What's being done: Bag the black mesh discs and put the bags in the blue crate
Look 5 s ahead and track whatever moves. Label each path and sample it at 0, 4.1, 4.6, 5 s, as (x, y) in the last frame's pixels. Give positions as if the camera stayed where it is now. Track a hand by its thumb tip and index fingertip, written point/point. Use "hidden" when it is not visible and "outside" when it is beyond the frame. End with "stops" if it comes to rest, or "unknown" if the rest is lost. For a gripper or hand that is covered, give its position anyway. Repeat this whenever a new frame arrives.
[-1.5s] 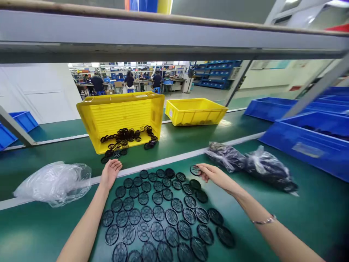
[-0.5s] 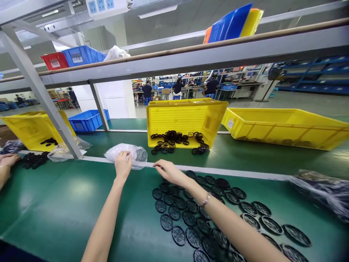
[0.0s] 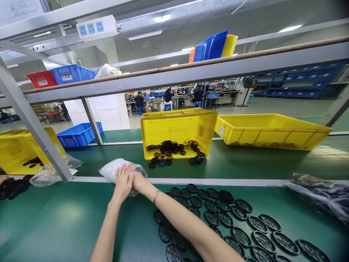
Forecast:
clear plastic bag: hidden hidden (186, 241) (242, 199)
bundle of clear plastic bags: (121, 173) (141, 175) stops

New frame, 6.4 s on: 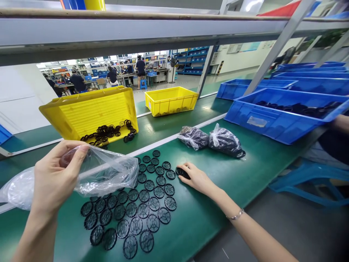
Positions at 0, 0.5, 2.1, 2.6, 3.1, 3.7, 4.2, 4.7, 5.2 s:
clear plastic bag: (105, 172) (103, 174) (128, 159) (114, 156) (102, 153) (101, 158) (101, 161) (100, 162) (104, 177)
stack of black mesh discs: hidden hidden hidden (167, 166) (171, 172) (163, 192) (171, 215) (161, 205) hidden
left hand: (89, 149)/(86, 146) (88, 150)/(86, 149) (132, 131)/(134, 135) unknown
right hand: (181, 175)/(179, 168) (176, 181)/(173, 176) (100, 162)/(105, 153) (168, 169)/(167, 165) (168, 176)/(164, 172) (167, 197)/(158, 191) (171, 222)/(165, 215) (161, 210)/(155, 207) (110, 163)/(112, 155)

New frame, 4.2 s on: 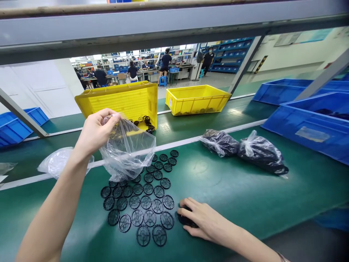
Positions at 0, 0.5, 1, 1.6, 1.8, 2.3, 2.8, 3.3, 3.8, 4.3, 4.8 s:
clear plastic bag: (128, 151) (126, 152) (130, 166) (114, 143) (113, 143) (107, 145) (103, 146) (107, 149) (108, 155) (90, 148) (82, 161)
stack of black mesh discs: (187, 217) (175, 204) hidden hidden hidden hidden hidden hidden hidden hidden hidden
stack of black mesh discs: hidden hidden hidden (175, 152) (182, 153) (179, 163) (167, 157) (164, 164) (130, 137) hidden hidden
left hand: (120, 116)/(121, 120) (121, 116)/(122, 121) (141, 120)/(142, 125) (106, 106)/(105, 113) (106, 112)/(104, 117) (98, 115)/(97, 120) (96, 116)/(95, 121) (96, 119)/(97, 122) (108, 121)/(109, 126) (71, 114)/(75, 118) (68, 130)/(70, 133)
right hand: (186, 223)/(179, 214) (176, 209)/(169, 204) (135, 154)/(135, 148) (179, 152)/(171, 148) (180, 155)/(177, 152) (177, 165)/(171, 160) (168, 160)/(162, 155) (163, 168)/(158, 165) (124, 144)/(123, 135) (147, 144)/(145, 142) (163, 174)/(159, 168)

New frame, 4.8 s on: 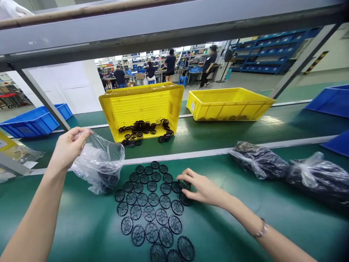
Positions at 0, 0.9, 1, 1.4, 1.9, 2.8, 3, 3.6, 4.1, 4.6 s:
clear plastic bag: (101, 163) (105, 165) (104, 166) (105, 167) (104, 185) (109, 181) stops
stack of black mesh discs: (185, 185) (183, 206) (184, 210) (190, 246) (119, 173) hidden hidden hidden hidden hidden
stack of black mesh discs: hidden hidden hidden hidden hidden outside outside (160, 256) (168, 223) (153, 232)
left hand: (92, 131)/(93, 133) (91, 138)/(92, 140) (91, 139)/(92, 140) (91, 140)/(92, 142) (106, 150)/(108, 153) (101, 147)/(104, 148) (100, 149)/(103, 150) stops
right hand: (184, 188)/(178, 180) (184, 209)/(173, 200) (184, 214)/(175, 206) (193, 256)/(179, 240) (115, 186)/(116, 166) outside/(168, 252) outside/(168, 246) outside/(152, 248) (169, 226)/(161, 211) (154, 239)/(146, 226)

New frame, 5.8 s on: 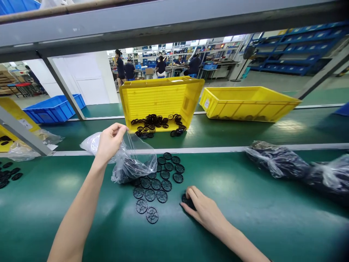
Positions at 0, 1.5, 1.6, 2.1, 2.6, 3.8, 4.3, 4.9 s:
clear plastic bag: (133, 160) (133, 157) (132, 158) (133, 157) (134, 158) (118, 157) (119, 158) (116, 156)
stack of black mesh discs: (188, 201) (178, 159) (178, 160) (174, 156) (176, 167) hidden hidden hidden
stack of black mesh discs: hidden hidden hidden hidden hidden (168, 178) (161, 161) (160, 161)
left hand: (127, 127)/(128, 130) (124, 129)/(125, 133) (124, 129)/(125, 133) (125, 129)/(125, 133) (129, 129)/(130, 135) (101, 122)/(104, 126) (103, 126)/(107, 130) (97, 125)/(101, 129)
right hand: (183, 198)/(187, 194) (177, 161)/(176, 155) (177, 161)/(176, 157) (172, 160)/(169, 155) (174, 167)/(171, 164) (167, 183)/(163, 175) (163, 164)/(160, 157) (157, 164)/(153, 159)

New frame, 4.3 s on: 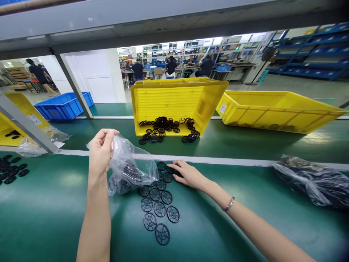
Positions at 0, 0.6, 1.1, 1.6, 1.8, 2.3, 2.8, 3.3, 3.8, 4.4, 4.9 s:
stack of black mesh discs: (173, 170) (171, 171) (163, 169) (173, 169) (173, 156) hidden hidden hidden hidden hidden hidden
stack of black mesh discs: hidden hidden hidden hidden hidden hidden (180, 205) (165, 185) (169, 211) (165, 234) (155, 226)
left hand: (114, 130)/(117, 134) (107, 129)/(110, 133) (106, 128)/(110, 132) (116, 131)/(120, 134) (125, 135)/(128, 138) (118, 132)/(122, 134) (119, 130)/(122, 133) (120, 131)/(123, 133) (120, 131)/(123, 133) (119, 132)/(123, 134) (122, 133)/(126, 135)
right hand: (175, 174)/(170, 165) (168, 174)/(163, 167) (164, 174)/(156, 169) (170, 170)/(167, 165) (161, 163)/(159, 150) (150, 168)/(143, 159) (176, 209)/(170, 197) (165, 190)/(159, 181) (169, 219)/(163, 212) (163, 239)/(155, 226) (158, 232)/(150, 221)

